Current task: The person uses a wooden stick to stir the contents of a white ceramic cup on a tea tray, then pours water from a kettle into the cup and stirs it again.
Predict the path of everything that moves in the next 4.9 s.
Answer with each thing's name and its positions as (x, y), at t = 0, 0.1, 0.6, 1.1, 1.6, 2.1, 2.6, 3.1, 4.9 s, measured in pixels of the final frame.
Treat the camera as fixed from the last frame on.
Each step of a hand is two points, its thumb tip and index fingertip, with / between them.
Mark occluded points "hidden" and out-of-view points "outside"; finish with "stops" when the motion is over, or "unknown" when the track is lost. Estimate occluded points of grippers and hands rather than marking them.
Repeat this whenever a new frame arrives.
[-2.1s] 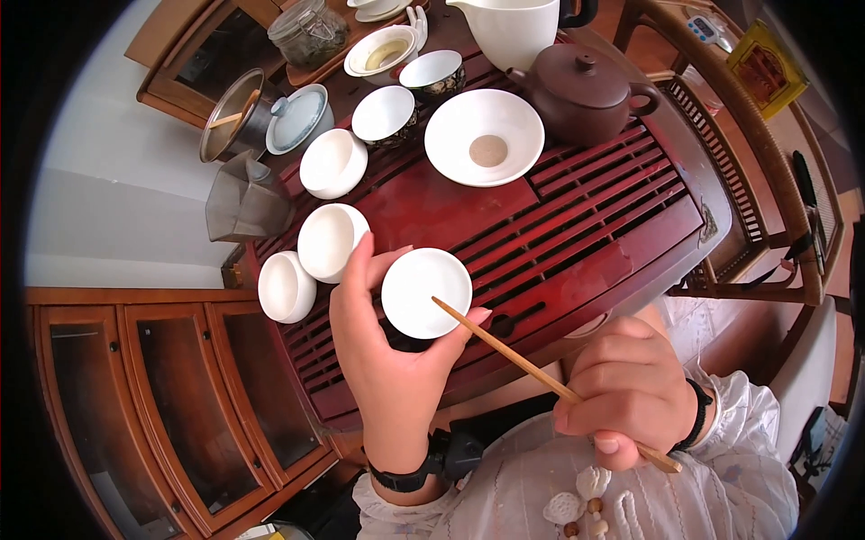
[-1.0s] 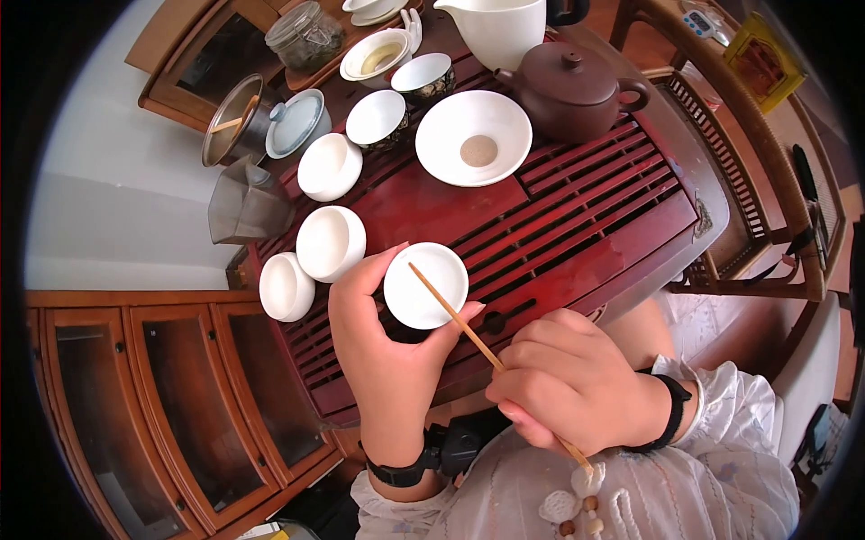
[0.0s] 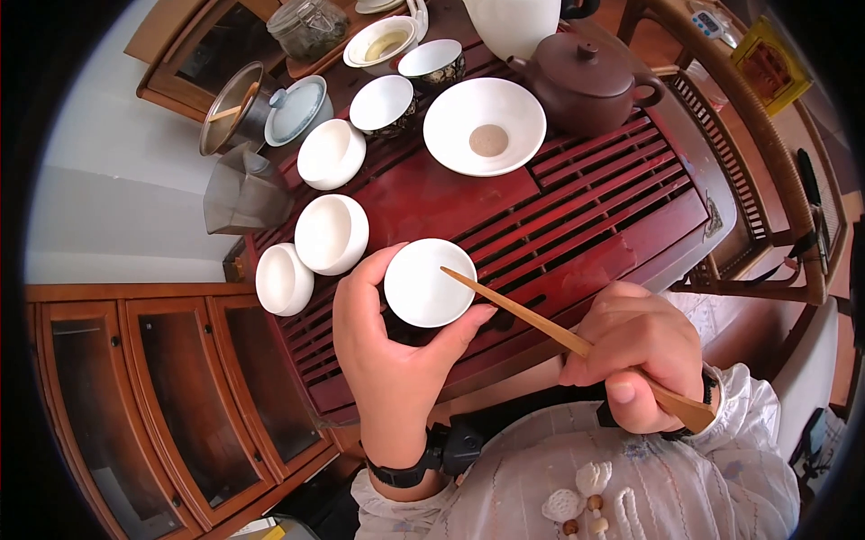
dark patterned teacup with white interior: (430, 285) (432, 286) (435, 289) (446, 286) (461, 293) (477, 301) (484, 300) (485, 300) hidden
wooden tea stick: (578, 346) (575, 339) (590, 305) (604, 302) (620, 307) (631, 300) (630, 287) (624, 283) (617, 311)
left hand: (483, 306)/(403, 256) (484, 309)/(405, 257) (486, 313)/(407, 243) (494, 319)/(415, 234) (491, 328)/(429, 246) (506, 341)/(444, 252) (514, 349)/(458, 254) (514, 351)/(458, 255) unknown
right hand: (579, 388)/(584, 375) (579, 377)/(578, 366) (638, 324)/(603, 321) (625, 331)/(612, 304) (655, 342)/(634, 315) (679, 330)/(659, 306) (676, 326)/(654, 294) (672, 306)/(648, 281) (644, 354)/(636, 318)

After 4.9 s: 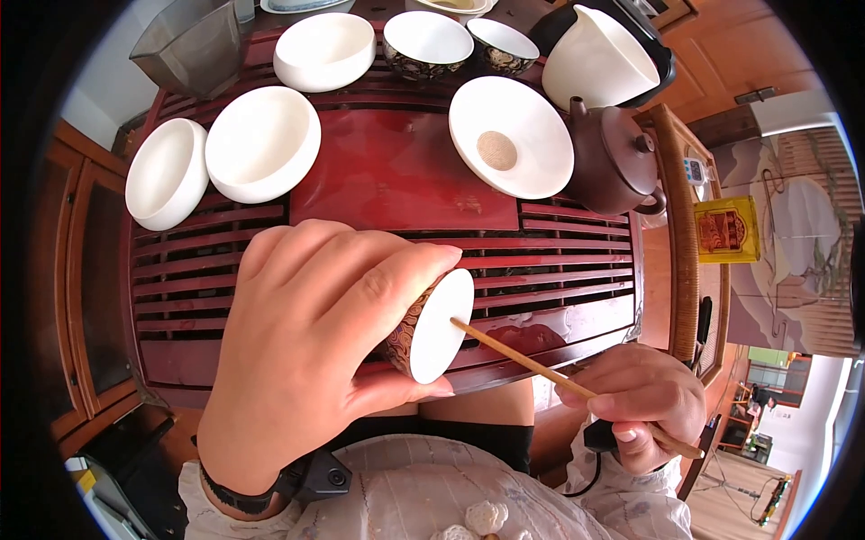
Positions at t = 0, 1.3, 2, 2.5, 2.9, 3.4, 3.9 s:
wooden tea stick: (581, 390) (584, 385) (584, 379) (560, 391) (542, 386) (568, 407) (599, 366)
right hand: (605, 437)/(595, 401) (617, 440)/(598, 403) (614, 417)/(598, 390) (578, 423)/(570, 393) (562, 444)/(557, 410) (619, 440)/(597, 420) (652, 419)/(623, 391)

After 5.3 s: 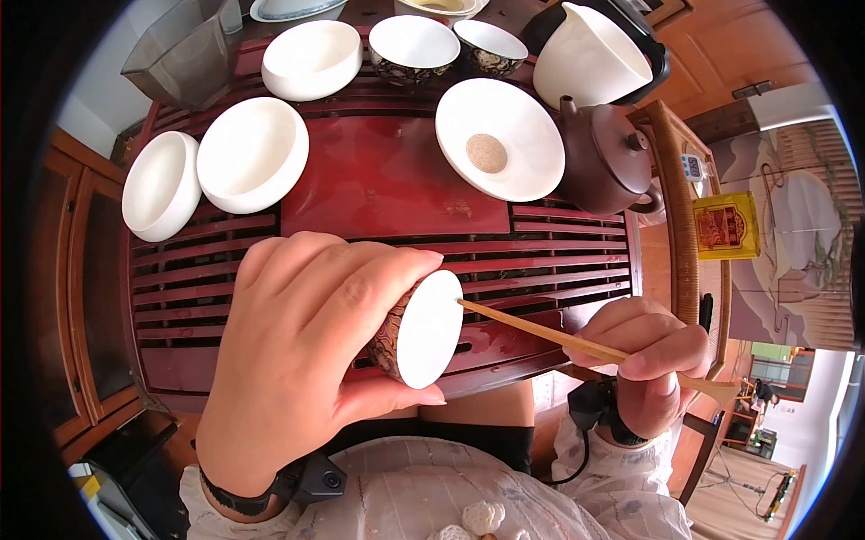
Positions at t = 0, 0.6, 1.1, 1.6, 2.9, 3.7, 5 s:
wooden tea stick: (601, 351) (600, 346) (601, 357) (593, 362) (590, 356) (582, 362) (576, 368)
right hand: (659, 391)/(624, 368) (663, 376)/(620, 363) (669, 374)/(624, 363) (654, 367)/(625, 370) (650, 385)/(617, 376) (649, 386)/(608, 377) (620, 407)/(588, 379)

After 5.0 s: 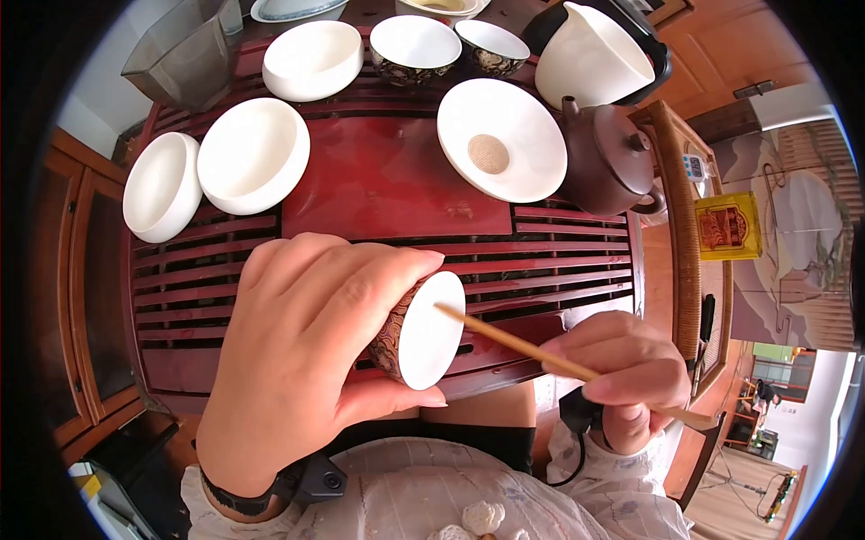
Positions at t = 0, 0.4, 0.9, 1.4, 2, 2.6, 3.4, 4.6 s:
wooden tea stick: (578, 370) (578, 379) (577, 385) (580, 368) (588, 355) (596, 347) (583, 384) (557, 386)
right hand: (623, 409)/(591, 381) (609, 429)/(587, 397) (608, 423)/(591, 397) (625, 419)/(594, 388) (642, 399)/(604, 371) (655, 377)/(624, 354) (623, 426)/(599, 399) (605, 426)/(576, 400)

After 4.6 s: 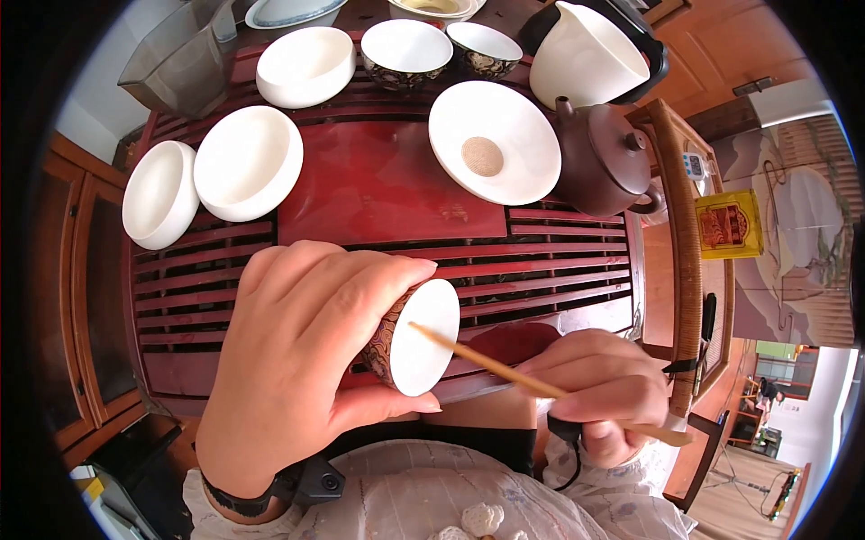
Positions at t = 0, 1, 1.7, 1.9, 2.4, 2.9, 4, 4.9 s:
wooden tea stick: (551, 390) (543, 412) (539, 413) (533, 411) (532, 411) (531, 410) (531, 414) (530, 425)
right hand: (600, 430)/(570, 404) (555, 479)/(559, 436) (525, 443)/(553, 437) (517, 443)/(545, 441) (517, 440)/(547, 439) (515, 438)/(544, 442) (516, 441)/(543, 443) (519, 452)/(542, 446)

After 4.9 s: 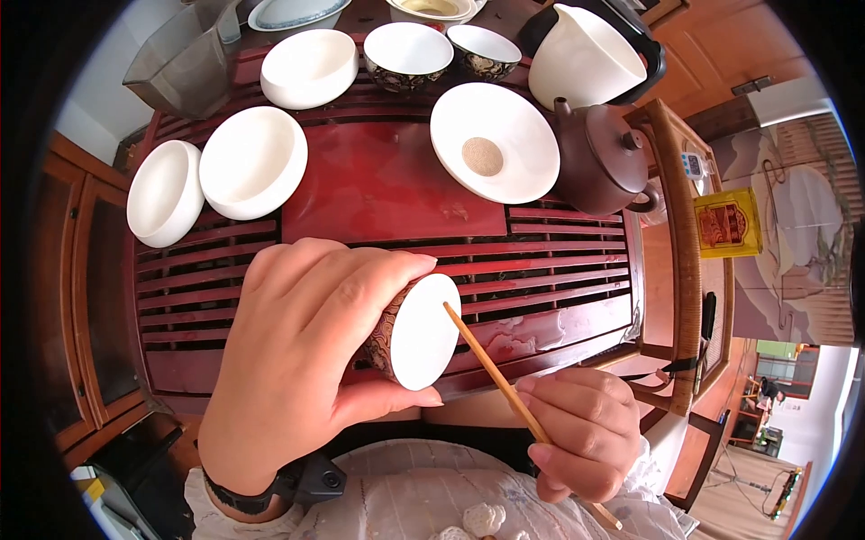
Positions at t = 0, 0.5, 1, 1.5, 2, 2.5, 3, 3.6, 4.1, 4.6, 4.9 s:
wooden tea stick: (531, 420) (554, 415) (577, 404) (580, 379) (585, 370) (583, 383) (568, 420) (548, 399) (583, 386) (584, 376) (591, 372)
right hand: (520, 447)/(544, 440) (573, 455)/(560, 430) (607, 449)/(590, 427) (630, 422)/(606, 397) (648, 395)/(620, 385) (645, 406)/(617, 392) (621, 437)/(594, 422) (592, 433)/(560, 409) (637, 425)/(608, 404) (642, 408)/(615, 384) (655, 412)/(624, 385)

